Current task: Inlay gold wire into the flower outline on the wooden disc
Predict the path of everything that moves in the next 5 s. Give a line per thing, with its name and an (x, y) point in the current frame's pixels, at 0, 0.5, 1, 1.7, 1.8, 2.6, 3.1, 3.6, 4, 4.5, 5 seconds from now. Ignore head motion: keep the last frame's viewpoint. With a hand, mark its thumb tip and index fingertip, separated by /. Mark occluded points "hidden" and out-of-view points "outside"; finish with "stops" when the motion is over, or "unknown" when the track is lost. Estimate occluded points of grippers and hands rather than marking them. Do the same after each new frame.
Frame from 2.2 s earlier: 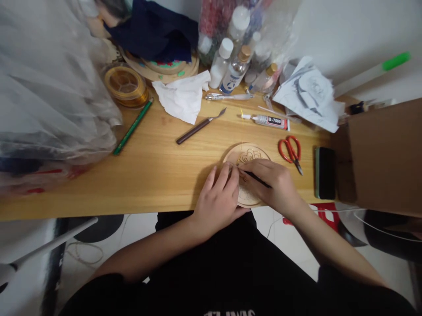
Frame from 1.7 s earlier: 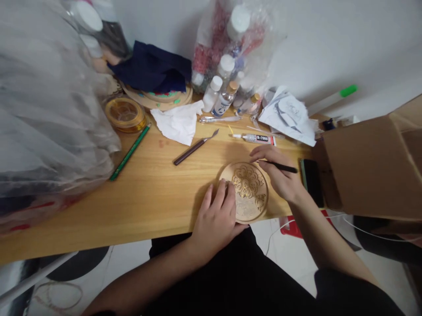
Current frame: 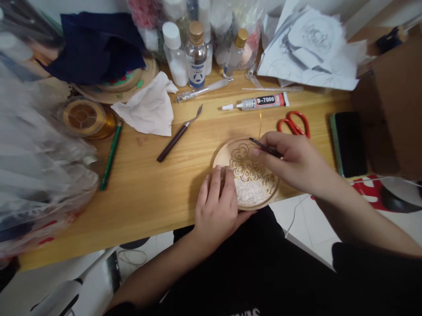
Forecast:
black tweezers: (266, 148) (316, 136) (274, 182) (256, 173) (257, 172) (257, 171) (256, 172) (249, 176) (257, 187) (308, 176) (299, 163)
thin gold wire strand: (260, 132) (258, 132) (263, 128) (258, 140) (258, 140) (256, 140) (259, 143) (265, 159) hidden hidden hidden
left hand: (263, 208)/(233, 174) (262, 211)/(233, 170) (259, 207)/(230, 171) (258, 205)/(230, 171) (258, 205)/(229, 171) (257, 204)/(229, 172) (254, 202)/(230, 172) (247, 198)/(230, 171) (251, 202)/(229, 171) (262, 207)/(230, 173) (254, 206)/(235, 177)
right hand: (247, 153)/(262, 161) (312, 125)/(289, 155) (251, 184)/(244, 182) (242, 174)/(233, 167) (240, 174)/(234, 167) (242, 173)/(234, 167) (238, 171)/(233, 168) (234, 170)/(231, 169) (237, 180)/(234, 175) (292, 169)/(286, 164) (284, 160)/(276, 156)

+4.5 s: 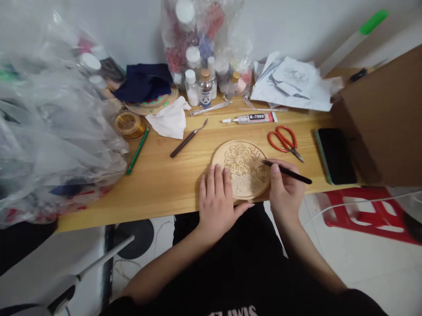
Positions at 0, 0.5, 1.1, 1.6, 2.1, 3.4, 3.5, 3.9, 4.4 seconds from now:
round wooden disc with flower pattern: (241, 169) (243, 167) (238, 161) (233, 152) (231, 153) stops
black tweezers: (287, 171) (281, 162) (275, 151) (275, 136) (256, 164) (238, 158) stops
thin gold wire strand: hidden hidden (242, 141) (232, 132) (232, 128) stops
left hand: (253, 202)/(226, 170) (244, 196)/(229, 171) (222, 184)/(223, 171) (223, 177)/(224, 170) (224, 178)/(225, 169) (221, 174)/(223, 168) (221, 174)/(222, 168) (220, 179)/(225, 167) (219, 175)/(223, 167)
right hand: (274, 165)/(270, 163) (267, 158)/(263, 157) (259, 152)/(255, 151) (260, 134)/(258, 134) (243, 170)/(236, 157) (229, 163)/(221, 164) (229, 163)/(222, 163) (232, 163)/(222, 161) (232, 165)/(220, 163)

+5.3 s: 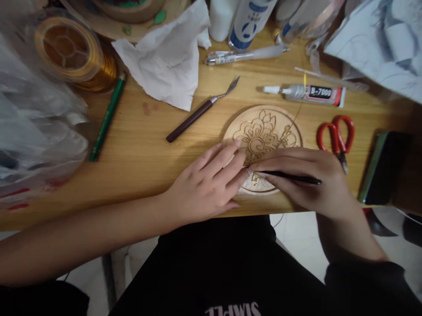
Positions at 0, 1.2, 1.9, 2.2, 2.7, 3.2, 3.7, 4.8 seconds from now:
round wooden disc with flower pattern: (261, 150) (269, 151) (265, 140) (262, 140) stops
black tweezers: (285, 175) (317, 200) (315, 191) (297, 178) (293, 174) (293, 173) (290, 181) (294, 179)
thin gold wire strand: (296, 118) (301, 136) (293, 127) (292, 122) (292, 123) (292, 127) (305, 136) (308, 137)
left hand: (237, 202)/(248, 168) (245, 197)/(257, 172) (246, 185)/(250, 169) (245, 183)/(249, 166) (244, 180)/(247, 165) (244, 175)/(246, 165) (246, 176)/(244, 167) (240, 178)/(249, 165)
right hand: (260, 175)/(252, 173) (287, 185)/(298, 179) (283, 183)/(281, 176) (271, 174)/(266, 168) (268, 170)/(263, 166) (267, 170)/(263, 166) (262, 172)/(262, 165) (268, 172)/(267, 166)

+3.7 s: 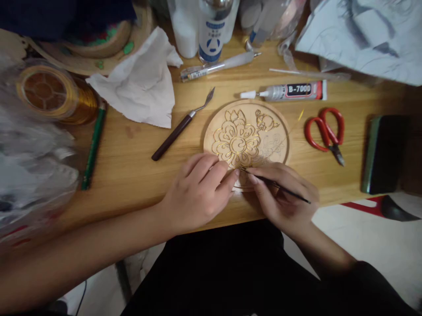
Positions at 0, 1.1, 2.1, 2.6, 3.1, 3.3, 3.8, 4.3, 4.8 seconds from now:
round wooden disc with flower pattern: (245, 145) (246, 145) (245, 147) (249, 151) (241, 161) (239, 161) (237, 157) stops
black tweezers: (277, 185) (281, 183) (274, 187) (294, 198) (307, 195) (303, 202) (285, 197) (283, 196) (280, 200)
thin gold wire strand: (286, 139) (288, 139) (300, 153) (303, 156) (275, 153) (286, 157) (280, 148) (277, 151) (283, 154)
left hand: (235, 184)/(233, 175) (231, 186)/(238, 172) (229, 187)/(238, 173) (229, 192)/(243, 183) (239, 206)/(255, 196) (237, 200)/(247, 188) (237, 199)/(241, 184) stops
right hand: (251, 178)/(247, 173) (256, 178)/(252, 173) (252, 178)/(250, 174) (268, 190)/(273, 180) (283, 190)/(286, 183) (278, 195)/(280, 191) (260, 190)/(259, 184) (258, 188)/(257, 184) (254, 187)/(253, 184)

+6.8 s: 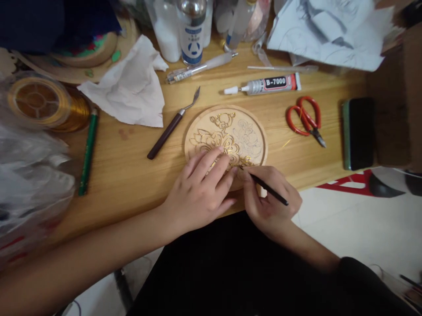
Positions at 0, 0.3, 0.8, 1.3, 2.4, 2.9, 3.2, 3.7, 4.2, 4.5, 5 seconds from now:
round wooden disc with flower pattern: (226, 149) (225, 149) (227, 153) (243, 160) (232, 147) (231, 148) (232, 148) (230, 148) (233, 152) (246, 157) (246, 174)
black tweezers: (264, 185) (261, 186) (283, 195) (283, 200) (299, 152) (294, 151) (293, 154) (285, 161) (313, 169) (293, 188) (303, 175)
thin gold wire strand: (275, 153) (272, 159) hidden hidden (279, 117) (275, 118) (279, 121) (282, 130) (278, 139) (289, 137) (272, 134)
left hand: (234, 194)/(234, 171) (233, 191)/(233, 172) (231, 192)/(238, 172) (223, 175)/(228, 135) (255, 183)/(256, 159) (255, 182)/(255, 159) (256, 181)/(254, 159) (257, 182)/(251, 162) (257, 184)/(261, 161) (239, 155)/(246, 118) (225, 194)/(226, 162)
right hand: (247, 175)/(243, 174) (246, 174)/(241, 175) (263, 187)/(265, 178) (271, 194)/(264, 187) (276, 156)/(270, 150) (270, 154)/(265, 151) (270, 154)/(265, 155) (265, 156)/(262, 155) (288, 163)/(289, 157) (276, 182)/(274, 175) (287, 173)/(280, 167)

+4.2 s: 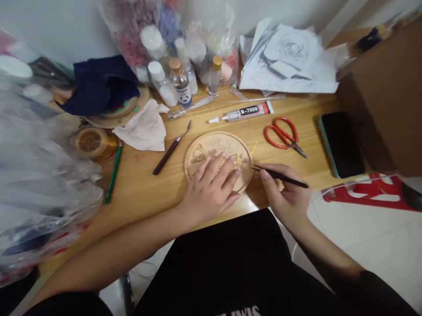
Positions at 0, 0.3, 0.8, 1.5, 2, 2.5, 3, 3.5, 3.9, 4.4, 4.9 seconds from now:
round wooden disc with flower pattern: (218, 166) (224, 169) (228, 183) (229, 183) (231, 179) (230, 180) (229, 179) (229, 180) stops
black tweezers: (280, 176) (267, 194) (277, 183) (268, 155) (254, 154) (250, 151) (248, 149) (246, 156) (244, 165) (245, 167) (268, 164)
thin gold wire strand: (253, 154) (256, 152) (242, 151) (223, 149) (219, 145) (213, 141) (211, 136) (223, 137) (231, 137) (237, 142) (240, 143)
left hand: (240, 193)/(241, 173) (219, 168)/(220, 141) (213, 202)/(209, 174) (235, 194)/(231, 170) (236, 192)/(234, 167) (235, 191)/(233, 166) (236, 189)/(232, 167) (235, 190)/(232, 167) (235, 191)/(230, 172) (235, 190)/(230, 171) (233, 189)/(232, 168)
right hand: (262, 173)/(260, 168) (254, 190)/(249, 183) (264, 182)/(256, 176) (253, 161)/(246, 158) (244, 162)/(236, 162) (241, 158)/(233, 160) (239, 157)/(232, 160) (237, 161)/(231, 167) (231, 166)/(230, 171) (234, 168)/(229, 168) (252, 164)/(247, 161)

